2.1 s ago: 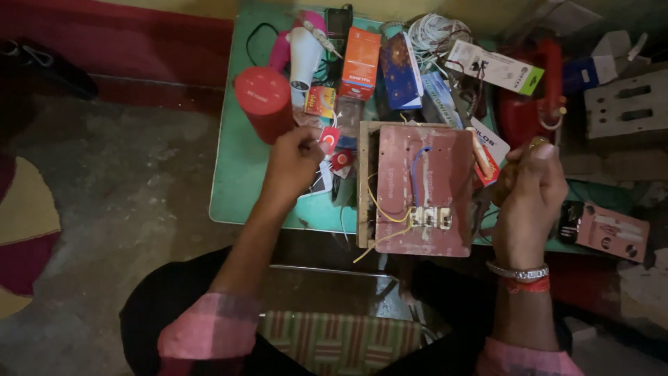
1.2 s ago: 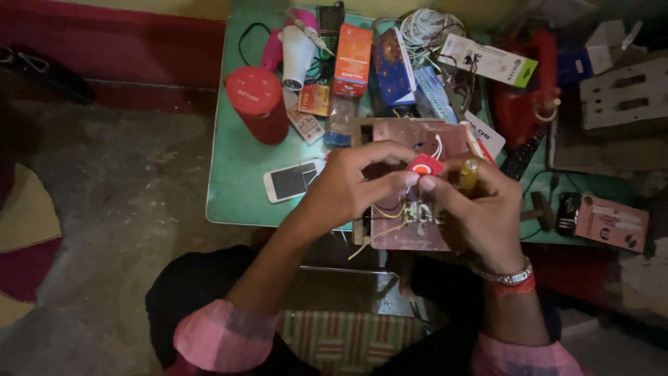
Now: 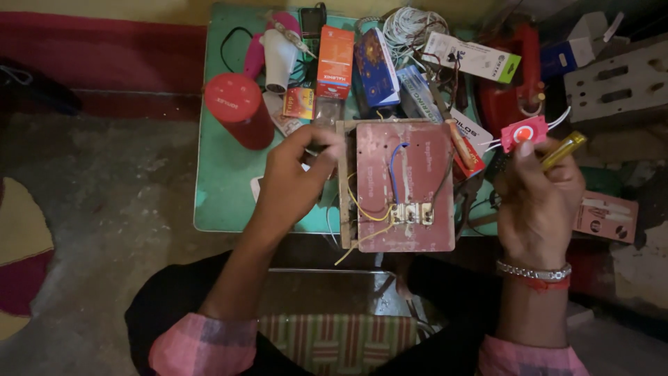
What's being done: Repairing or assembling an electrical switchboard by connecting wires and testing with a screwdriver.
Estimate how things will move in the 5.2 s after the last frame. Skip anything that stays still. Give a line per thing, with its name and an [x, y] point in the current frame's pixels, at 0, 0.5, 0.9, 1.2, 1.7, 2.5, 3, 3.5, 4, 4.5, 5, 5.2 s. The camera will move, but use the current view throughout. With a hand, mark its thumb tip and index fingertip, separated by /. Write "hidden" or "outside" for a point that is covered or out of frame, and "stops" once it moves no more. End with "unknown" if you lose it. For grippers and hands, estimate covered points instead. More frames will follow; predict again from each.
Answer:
red LED module with white wires: [523, 134] [490, 144] [481, 149] [479, 151] [478, 152] [417, 169] [419, 180] [456, 161] [457, 160] [463, 153] [432, 175] [397, 148]
yellow-handled screwdriver: [557, 154] [530, 159] [522, 163] [522, 165] [520, 166] [459, 172] [463, 170] [504, 161] [506, 159] [512, 157] [478, 170] [488, 149]
left hand: [337, 152]/[338, 145] [374, 179]/[356, 169] [353, 182]/[376, 167] [387, 190]/[369, 181] [364, 181]/[369, 180] [399, 180]/[402, 161] [398, 184]/[404, 170] [380, 212]/[391, 201] [385, 208]/[384, 198] [384, 200]/[381, 184] [403, 182]/[406, 158] [387, 154]/[387, 141]
right hand: [526, 144]/[534, 146] [491, 152]/[506, 154] [481, 160]/[496, 156] [481, 163]/[491, 161] [480, 162]/[488, 160] [421, 182]/[428, 178] [426, 188]/[434, 158] [461, 169]/[475, 149] [463, 169]/[476, 148] [469, 162]/[484, 145] [440, 184]/[450, 162] [462, 152]/[459, 140]

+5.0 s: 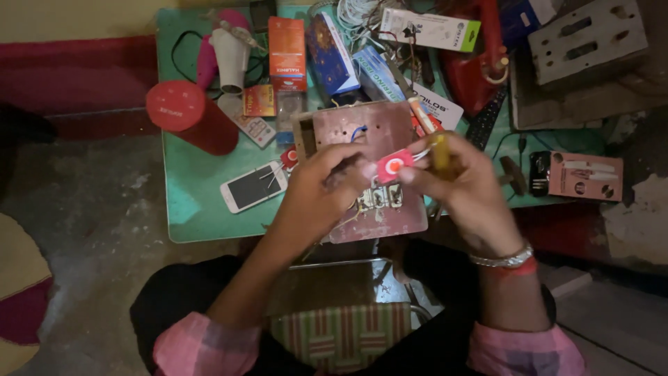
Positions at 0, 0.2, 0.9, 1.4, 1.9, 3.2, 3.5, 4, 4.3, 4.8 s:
red LED module with white wires: [395, 166] [355, 145] [321, 162] [319, 154] stops
yellow-handled screwdriver: [440, 155] [446, 133] [433, 155] [411, 160] [404, 156] [376, 187] [384, 184] [489, 168] [439, 228] [416, 257]
left hand: [365, 177]/[366, 152] [349, 150]/[348, 137] [322, 162]/[315, 153] [350, 209]/[357, 194] [352, 210]/[358, 194] [350, 209]/[353, 194] [348, 208]/[356, 193] [366, 252]/[365, 191] [366, 241]/[374, 180] [370, 243]/[366, 177]
right hand: [404, 174]/[413, 151] [420, 140]/[418, 127] [445, 149]/[424, 147] [391, 175]/[403, 151] [382, 173]/[396, 151] [374, 197]/[368, 191] [384, 196]/[373, 176] [462, 180]/[467, 168] [419, 217]/[418, 242] [398, 244]/[389, 244]

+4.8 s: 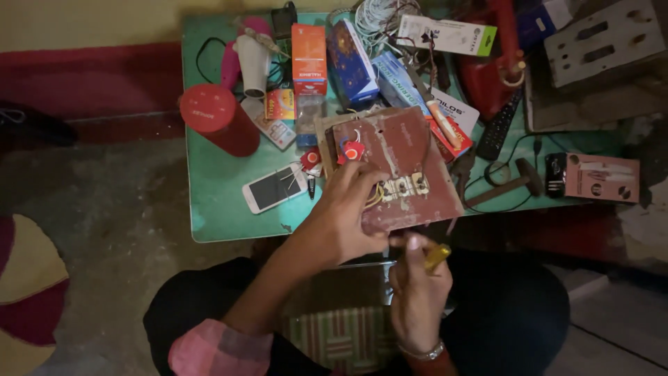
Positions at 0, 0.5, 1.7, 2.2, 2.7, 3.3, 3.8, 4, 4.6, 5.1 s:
yellow-handled screwdriver: [434, 257] [424, 256] [419, 247] [419, 243] [420, 246] [434, 250] [429, 248] [426, 247] [440, 251] [442, 251]
left hand: [390, 242]/[386, 176] [383, 234]/[383, 173] [383, 245]/[384, 180] [379, 244]/[381, 180] [379, 247]/[382, 186] [376, 245]/[398, 193] [376, 247]/[399, 198] stops
right hand: [416, 243]/[406, 243] [409, 237]/[417, 224] [391, 243]/[395, 232] [386, 239]/[392, 227] [389, 248]/[396, 236] [403, 249]/[409, 241] [399, 248]/[406, 230] [400, 249]/[408, 237] [409, 253]/[420, 247] [408, 252]/[417, 244]

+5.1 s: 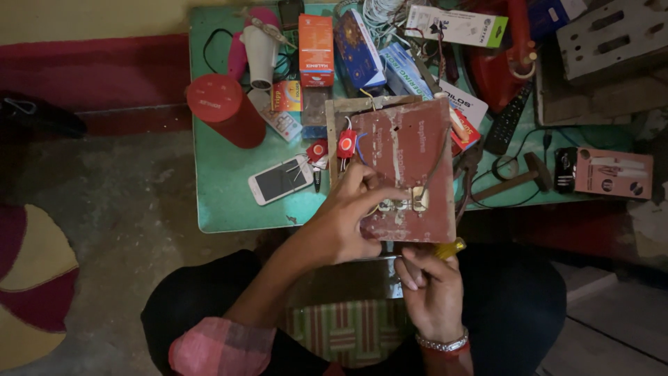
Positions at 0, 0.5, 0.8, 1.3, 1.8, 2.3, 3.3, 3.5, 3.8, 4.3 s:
yellow-handled screwdriver: [447, 250] [453, 245] [450, 243] [452, 238] [452, 245] [453, 244] [516, 213] [487, 194] [457, 175] [442, 188]
reddish-brown switchboard panel with switches and wires: [403, 170] [403, 169] [402, 169] [402, 169] [403, 170] [402, 171] [390, 176] stops
left hand: [376, 248]/[406, 197] [375, 245]/[406, 196] [374, 243]/[405, 197] [373, 244]/[405, 199] [376, 243]/[407, 197] [373, 242]/[405, 197] [386, 224]/[385, 204] [387, 223]/[385, 208] [379, 221]/[378, 210] [381, 221]/[392, 201]
right hand: [412, 251]/[421, 243] [423, 236]/[427, 242] [412, 230]/[420, 215] [414, 232]/[421, 220] [415, 228]/[420, 224] [412, 230]/[419, 226] [510, 214]/[509, 200] [481, 194]/[493, 178] [451, 177]/[465, 163] [438, 190]/[453, 178]

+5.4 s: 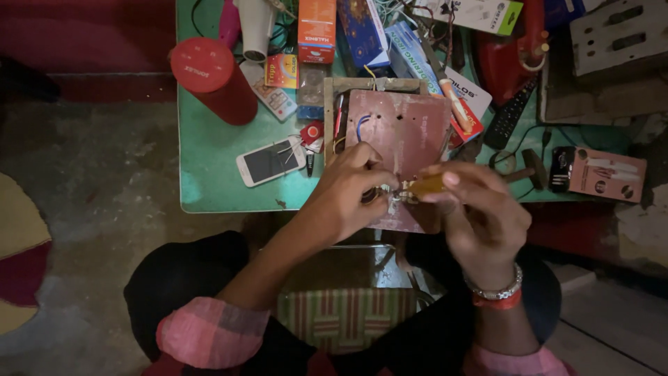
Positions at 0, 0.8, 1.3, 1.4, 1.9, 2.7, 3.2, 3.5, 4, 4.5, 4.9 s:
yellow-handled screwdriver: [427, 186] [428, 189] [423, 190] [424, 191] [426, 187] [426, 191] [452, 180] [448, 179] [425, 195] [422, 190] [434, 193]
right hand: [435, 190]/[450, 173] [414, 201]/[463, 185] [404, 206]/[442, 180] [420, 193]/[444, 178] [425, 192]/[451, 179] [412, 200]/[451, 179] [453, 184]/[494, 164] [454, 184]/[490, 163] [446, 209]/[446, 194] [412, 195]/[434, 189] [435, 198]/[471, 184]

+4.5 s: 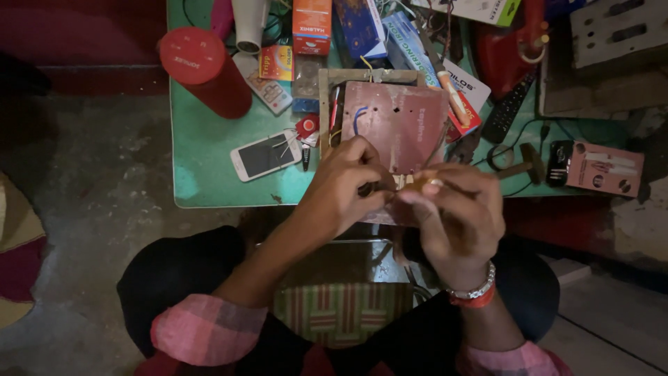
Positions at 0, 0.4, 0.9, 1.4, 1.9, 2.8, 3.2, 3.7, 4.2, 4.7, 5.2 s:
yellow-handled screwdriver: [420, 185] [432, 188] [433, 195] [433, 195] [435, 199] [431, 197] [431, 194] [435, 197] [430, 197] [421, 198] [431, 198]
right hand: [410, 190]/[432, 183] [433, 193]/[469, 178] [427, 198]/[471, 190] [429, 198]/[468, 187] [412, 197]/[465, 191] [422, 202]/[464, 190] [423, 204]/[455, 176] [427, 202]/[460, 180] [412, 196]/[459, 189] [415, 201]/[439, 179] [430, 198]/[457, 184]

